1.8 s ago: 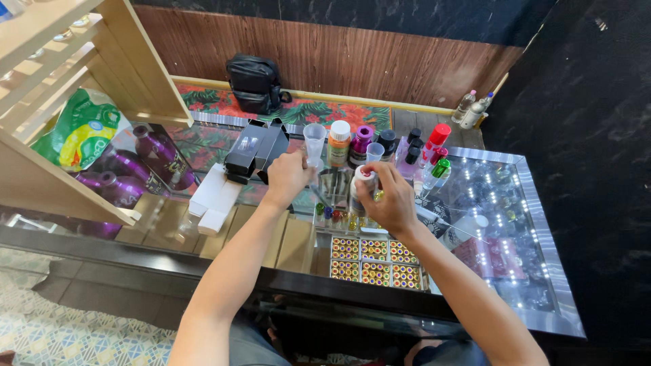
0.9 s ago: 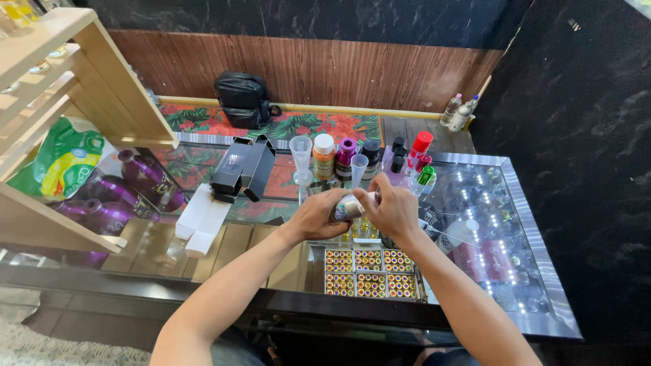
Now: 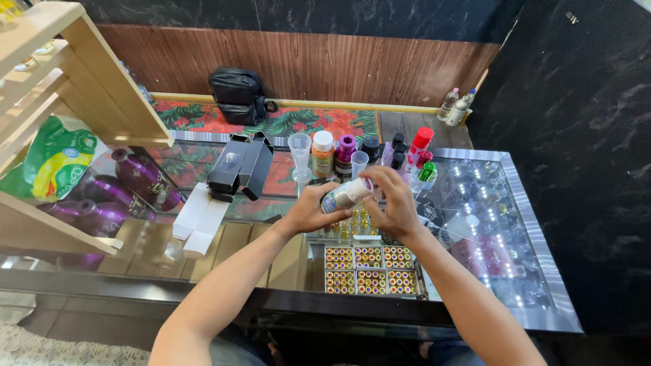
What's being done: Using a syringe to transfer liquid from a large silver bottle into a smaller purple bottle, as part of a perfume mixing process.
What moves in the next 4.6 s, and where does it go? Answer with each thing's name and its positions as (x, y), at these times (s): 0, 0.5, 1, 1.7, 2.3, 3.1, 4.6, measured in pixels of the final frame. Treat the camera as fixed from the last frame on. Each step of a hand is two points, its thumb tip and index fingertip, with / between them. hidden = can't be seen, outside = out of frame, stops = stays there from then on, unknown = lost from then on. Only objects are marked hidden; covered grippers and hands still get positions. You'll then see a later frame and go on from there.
white screw cap: (365, 186) (366, 189) (385, 181) (378, 197) hidden hidden hidden
right hand: (368, 192)/(358, 173) (359, 196)/(355, 177) (374, 182)/(373, 169) (365, 193)/(375, 198) (347, 193)/(368, 190) (348, 186)/(368, 190) (353, 186)/(368, 195)

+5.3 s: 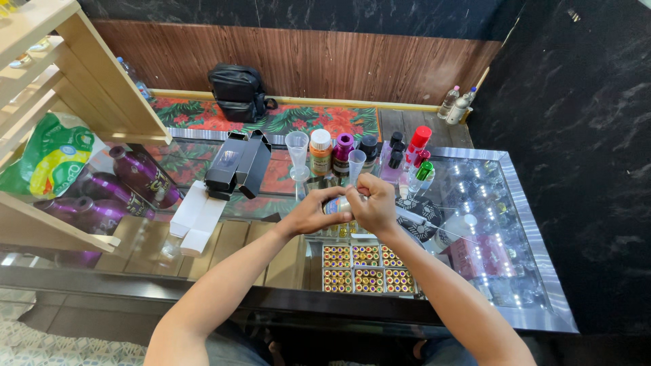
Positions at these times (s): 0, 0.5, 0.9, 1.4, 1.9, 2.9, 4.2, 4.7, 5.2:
silver bottle with label: (338, 206) (339, 206) (341, 205) (339, 208) (340, 206) (343, 193) stops
clear plastic syringe: (411, 216) (411, 216) (411, 216) (411, 216) (411, 216) hidden hidden (390, 201) (387, 188)
left hand: (355, 214)/(358, 197) (356, 218)/(356, 198) (353, 217)/(356, 199) (356, 221)/(357, 198) (356, 221)/(356, 197) (348, 207)/(347, 182) stops
right hand: (351, 186)/(367, 197) (350, 184)/(366, 197) (353, 181)/(366, 191) (349, 185)/(368, 197) (349, 183)/(368, 188) (377, 167)/(382, 171) (382, 195)/(397, 203) (387, 207)/(389, 196) (384, 194)/(388, 185)

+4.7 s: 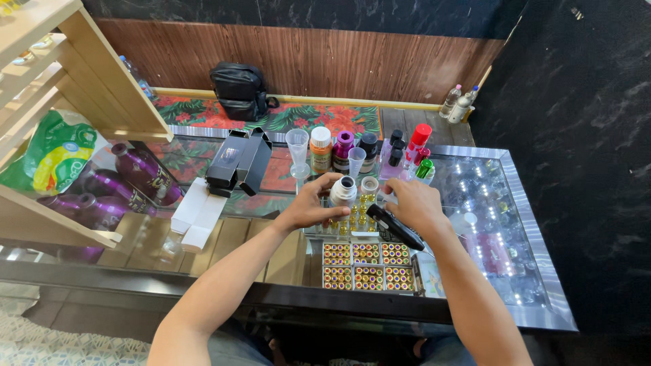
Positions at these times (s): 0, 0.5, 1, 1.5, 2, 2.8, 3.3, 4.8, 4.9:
clear plastic syringe: (390, 199) (387, 186) (392, 172) (387, 174) (408, 164) (411, 161) (399, 171) stops
left hand: (350, 215)/(348, 181) (350, 215)/(349, 181) (347, 216)/(347, 183) (340, 221)/(349, 188) (336, 220)/(344, 193) (341, 221)/(347, 198) (344, 228)/(346, 206) stops
right hand: (387, 205)/(389, 194) (384, 192)/(388, 183) (396, 169)/(391, 145) (392, 166)/(393, 147) (421, 158)/(427, 142) (428, 158)/(430, 140) (422, 159)/(402, 151) (426, 159)/(398, 163) (426, 159)/(399, 162)

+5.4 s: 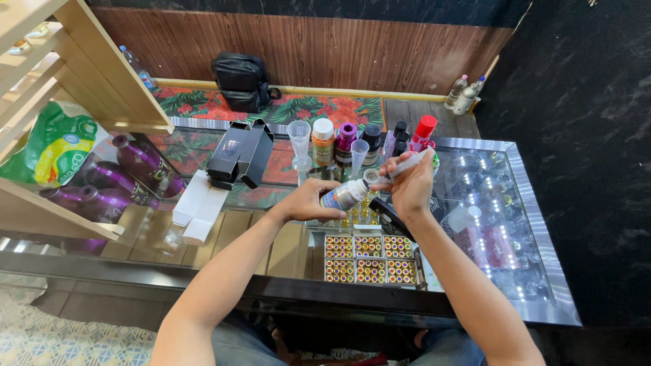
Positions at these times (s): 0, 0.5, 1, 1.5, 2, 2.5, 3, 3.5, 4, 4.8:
right hand: (436, 151)/(404, 156) (442, 150)/(405, 159) (425, 154)/(409, 153) (423, 154)/(403, 148) (423, 154)/(400, 155) (429, 152)/(401, 159) (436, 151)/(401, 163) (443, 151)/(402, 166) (446, 152)/(402, 167) (403, 150)/(407, 142)

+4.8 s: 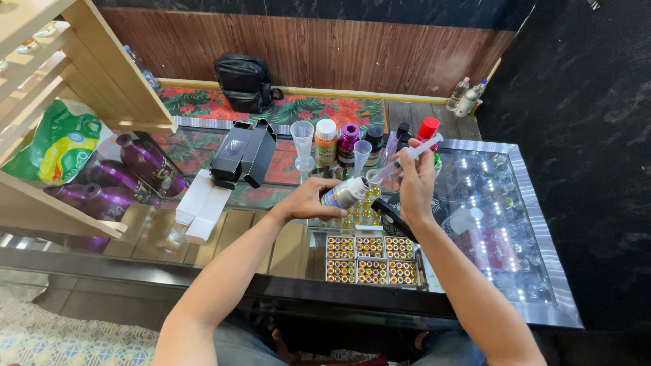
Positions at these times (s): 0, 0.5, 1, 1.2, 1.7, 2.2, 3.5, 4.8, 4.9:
clear plastic syringe: (408, 158) (423, 158) (426, 156) (425, 156) (430, 154) (432, 153) (419, 152) stops
small clear measuring cup: (361, 156) (361, 156) (361, 156) (361, 156) (361, 156) (359, 156) (329, 173) stops
left hand: (346, 215)/(351, 194) (348, 213)/(348, 191) (348, 215)/(348, 192) (349, 215)/(350, 191) (359, 207)/(358, 175) (354, 181)/(350, 170) (332, 188)/(330, 174) stops
right hand: (406, 151)/(410, 143) (455, 147)/(444, 139) (452, 146)/(445, 140) (449, 145)/(444, 140) (452, 145)/(447, 141) (449, 146)/(445, 141) (430, 146)/(458, 145) (427, 148)/(464, 141) (427, 148)/(464, 141)

